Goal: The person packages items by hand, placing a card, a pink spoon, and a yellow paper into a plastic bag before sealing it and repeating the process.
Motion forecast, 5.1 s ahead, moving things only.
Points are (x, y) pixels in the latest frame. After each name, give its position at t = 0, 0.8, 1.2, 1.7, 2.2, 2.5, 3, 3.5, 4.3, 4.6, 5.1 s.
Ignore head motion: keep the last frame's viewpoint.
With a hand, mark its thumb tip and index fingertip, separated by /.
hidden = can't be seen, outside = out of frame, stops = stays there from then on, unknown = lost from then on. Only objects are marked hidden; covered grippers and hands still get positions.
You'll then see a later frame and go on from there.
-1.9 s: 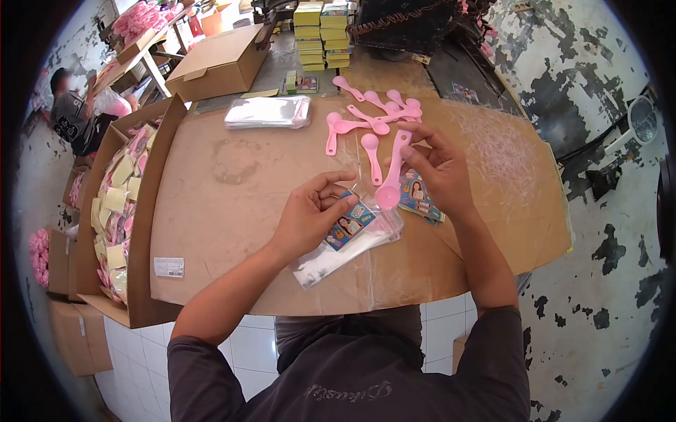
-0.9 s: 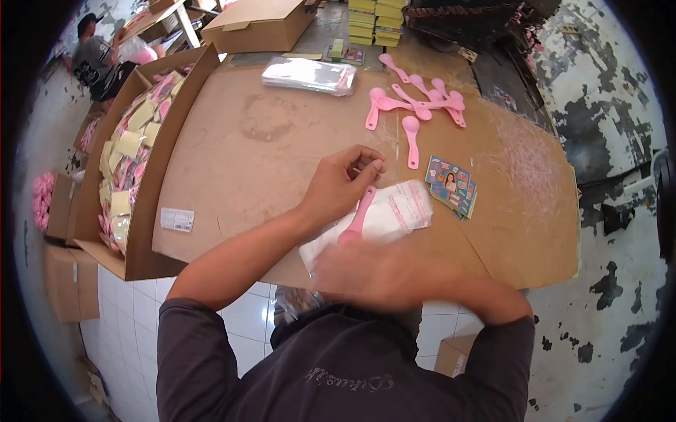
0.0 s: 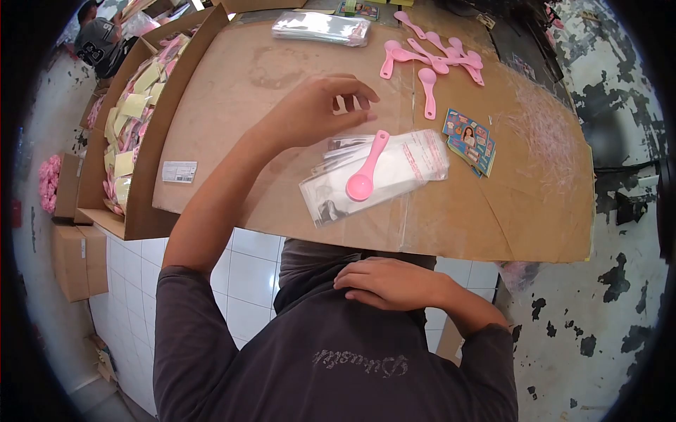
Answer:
pink plastic spoon: (367, 171) (365, 177) (369, 164) (432, 99) (466, 86) (476, 93) stops
blue picture card with yellow back: (468, 137) (468, 137) (468, 137) (468, 137) (468, 137) (468, 137) (463, 132) (462, 122) (439, 117) (439, 117) (446, 114)
clear plastic bag: hidden hidden hidden hidden (331, 22) (347, 59) (367, 86) (396, 92) (382, 146) (383, 143) (351, 163)
left hand: (370, 116)/(373, 102) (354, 100)/(356, 88) (349, 83)/(350, 72) (331, 35)/(329, 32) (323, 19)/(317, 20) (346, 65)/(330, 59) (363, 91)/(353, 96) (394, 89)/(398, 84) (411, 122)/(407, 98) (409, 127)/(408, 102) (398, 146)/(407, 113)
right hand: (351, 299)/(340, 283) (396, 175)/(374, 150) (399, 159)/(395, 143) (449, 119)/(448, 106) (476, 103)/(474, 93) (484, 105)/(483, 99) (471, 126)/(475, 114) (476, 110)/(469, 101) (457, 109)/(454, 94) (457, 109)/(453, 95) (464, 108)/(462, 96)

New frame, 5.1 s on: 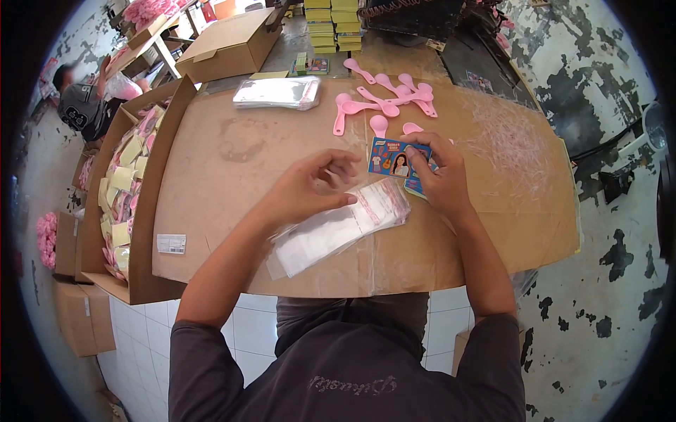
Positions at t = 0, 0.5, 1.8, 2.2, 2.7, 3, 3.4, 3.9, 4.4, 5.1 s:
pink plastic spoon: (417, 131) (417, 131) (417, 131) (417, 131) (417, 131) (417, 131) (417, 131) (417, 131) (421, 132) (373, 167)
blue picture card with yellow back: (398, 158) (394, 158) (386, 165) (392, 156) (368, 189) (373, 182) (370, 176) (367, 172) (336, 194) (327, 206)
clear plastic bag: (312, 227) (311, 209) (339, 195) (342, 200) (339, 213) (338, 218) (340, 217) (345, 210) (335, 208) (333, 216)
left hand: (351, 205)/(355, 171) (336, 178)/(332, 165) (356, 181)/(357, 161) (352, 182)/(350, 166) (362, 194)/(358, 161) (360, 199)/(362, 162) (359, 188)/(357, 154) (363, 189)/(361, 160) (352, 177)/(354, 162) (355, 179)/(359, 169)
right hand: (409, 154)/(405, 142) (409, 155)/(403, 142) (400, 159)/(394, 146) (409, 152)/(407, 138) (381, 179)/(376, 164) (385, 173)/(381, 152) (396, 168)/(391, 143) (393, 163)/(393, 143) (422, 140)/(418, 133) (390, 166)/(378, 155)

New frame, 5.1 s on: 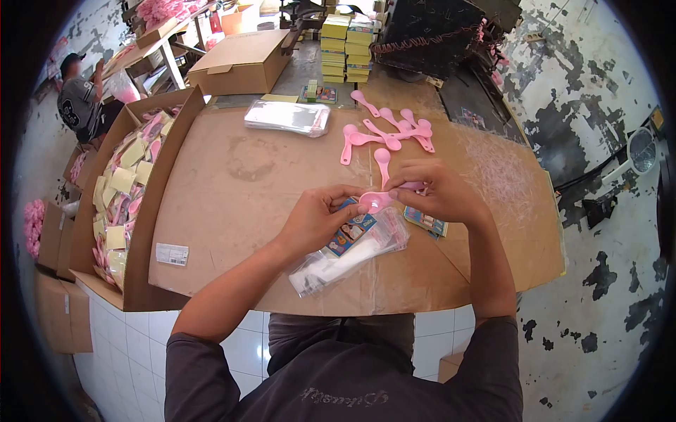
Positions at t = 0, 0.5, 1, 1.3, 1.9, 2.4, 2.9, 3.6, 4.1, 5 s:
pink plastic spoon: (386, 197) (339, 240) (402, 186) hidden hidden hidden hidden (378, 222) (375, 230) (368, 247)
blue picture card with yellow back: (349, 230) (343, 247) (360, 233) (374, 222) (354, 235) (355, 223) (361, 225) (368, 225) (371, 223) (360, 212)
clear plastic bag: (342, 239) (340, 244) (392, 196) (371, 217) (351, 235) (355, 223) (361, 224) (368, 226) (371, 225) (359, 215)
left hand: (365, 207)/(368, 198) (366, 212)/(374, 207) (360, 202)/(365, 162) (374, 205)/(377, 168) (359, 206)/(363, 180) (354, 194)/(357, 177) (357, 190)/(361, 177) (356, 196)/(360, 190) (347, 195)/(359, 191) (336, 202)/(337, 196)
right hand: (398, 197)/(388, 187) (386, 208)/(357, 180) (406, 167)/(404, 159) (392, 179)/(389, 168) (372, 179)/(373, 168) (490, 165)/(486, 150) (375, 207)/(372, 187) (387, 195)/(380, 191) (396, 199)/(386, 195) (394, 212)/(385, 180)

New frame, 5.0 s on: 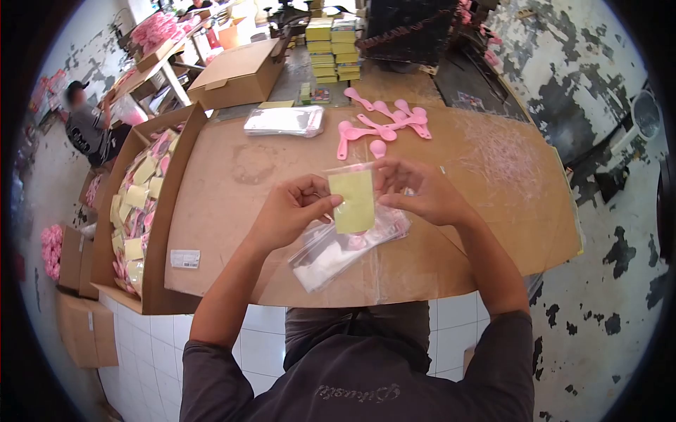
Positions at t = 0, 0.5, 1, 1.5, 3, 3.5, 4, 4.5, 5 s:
pink plastic spoon: (408, 121) (408, 121) (408, 121) (408, 121) hidden (385, 192) (377, 186) (341, 227) (377, 179)
blue picture card with yellow back: hidden (424, 195) (426, 188) (426, 179) (346, 218) (353, 212) (349, 224) (339, 232) (341, 230)
clear plastic bag: hidden (338, 238) (338, 231) (344, 218) (340, 228) (345, 226) (344, 235) (340, 233) (358, 192)
left hand: (327, 194)/(329, 188) (319, 197)/(315, 183) (351, 206)/(349, 199) (350, 198)/(347, 180) (353, 202)/(354, 184) (356, 202)/(358, 182) (356, 202)/(359, 190) (353, 199)/(358, 180) (359, 204)/(359, 160)
right hand: (386, 198)/(374, 169) (433, 198)/(432, 177) (432, 192)/(432, 175) (439, 171)/(437, 161) (405, 132)/(395, 122) (387, 166)/(386, 140) (387, 167)/(392, 146) (371, 187)/(366, 181) (391, 160)/(391, 153)

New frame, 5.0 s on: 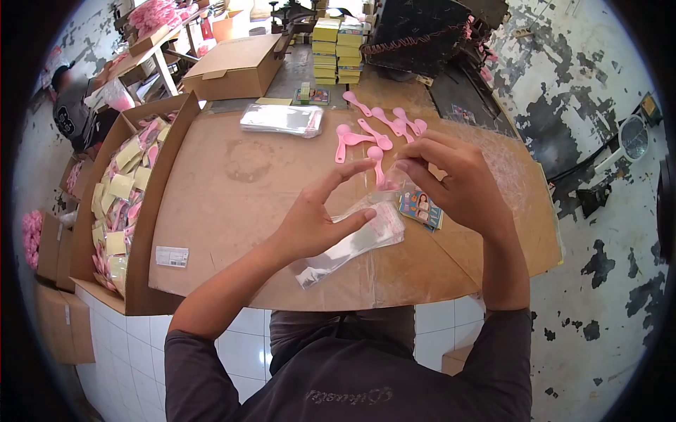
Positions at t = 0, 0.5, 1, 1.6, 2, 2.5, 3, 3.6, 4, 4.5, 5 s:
pink plastic spoon: (389, 186) hidden hidden (357, 234) (363, 238) (366, 232) (371, 241) (373, 236) (374, 239) (375, 243) (361, 242)
blue picture card with yellow back: (356, 236) (367, 230) (355, 226) (351, 215) (354, 217) (359, 210) (363, 214) (366, 216) (368, 216) (367, 218) (352, 206)
clear plastic bag: (378, 198) (367, 225) (354, 226) (351, 212) (354, 214) (359, 209) (363, 216) (366, 217) (368, 218) (367, 220) (352, 209)
left hand: (369, 209)/(371, 165) (364, 191)/(370, 173) (363, 196)/(369, 178) (343, 184)/(343, 160) (345, 186)/(342, 158) (345, 178)/(344, 158) (347, 189)/(353, 183) (348, 196)/(357, 186) (346, 198)/(359, 192) (351, 202)/(357, 191) (327, 207)/(332, 174)
right hand: (407, 169)/(407, 162) (382, 180)/(383, 169) (399, 168)/(400, 160) (515, 169)/(511, 153) (380, 203)/(376, 183) (374, 195)/(366, 185) (378, 190)/(372, 185) (379, 192)/(374, 188) (387, 196)/(378, 193) (381, 200)/(373, 188) (388, 209)/(378, 174)

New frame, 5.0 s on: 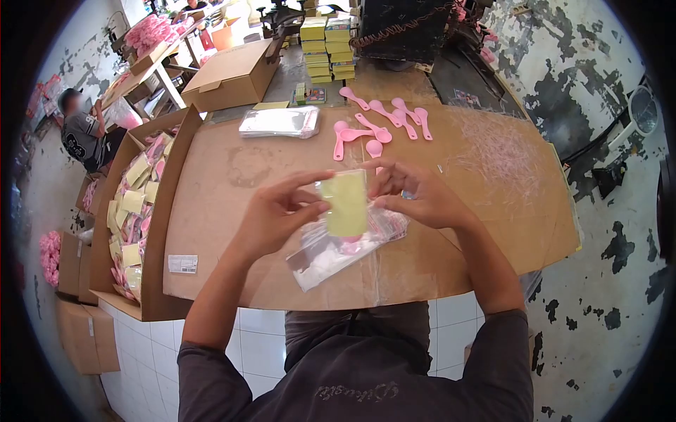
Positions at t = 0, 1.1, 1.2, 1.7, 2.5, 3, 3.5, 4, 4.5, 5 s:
pink plastic spoon: (375, 157) (375, 157) (375, 157) (375, 157) (375, 157) (375, 157) (374, 149) (388, 174) (388, 179) (361, 203)
blue picture card with yellow back: hidden (414, 183) (422, 178) (415, 191) (389, 196) (347, 201) (346, 202) (350, 203) (351, 207) (346, 229)
clear plastic bag: hidden (349, 229) (347, 228) (348, 227) (336, 231) (335, 224) (338, 218) (340, 220) (340, 223) (341, 235)
left hand: (318, 207)/(321, 174) (352, 207)/(348, 197) (351, 207)/(348, 199) (351, 206)/(352, 199) (352, 201)/(351, 175) (343, 191)/(340, 165) (344, 189)/(345, 172) (348, 196)/(352, 183) (349, 198)/(355, 187) (356, 206)/(361, 196)
right hand: (382, 204)/(369, 169) (432, 183)/(428, 169) (437, 177)/(434, 164) (421, 195)/(414, 189) (398, 188)/(391, 177) (370, 197)/(367, 184) (380, 161)/(387, 157) (406, 164)/(397, 165) (404, 168)/(396, 170) (378, 196)/(358, 168)

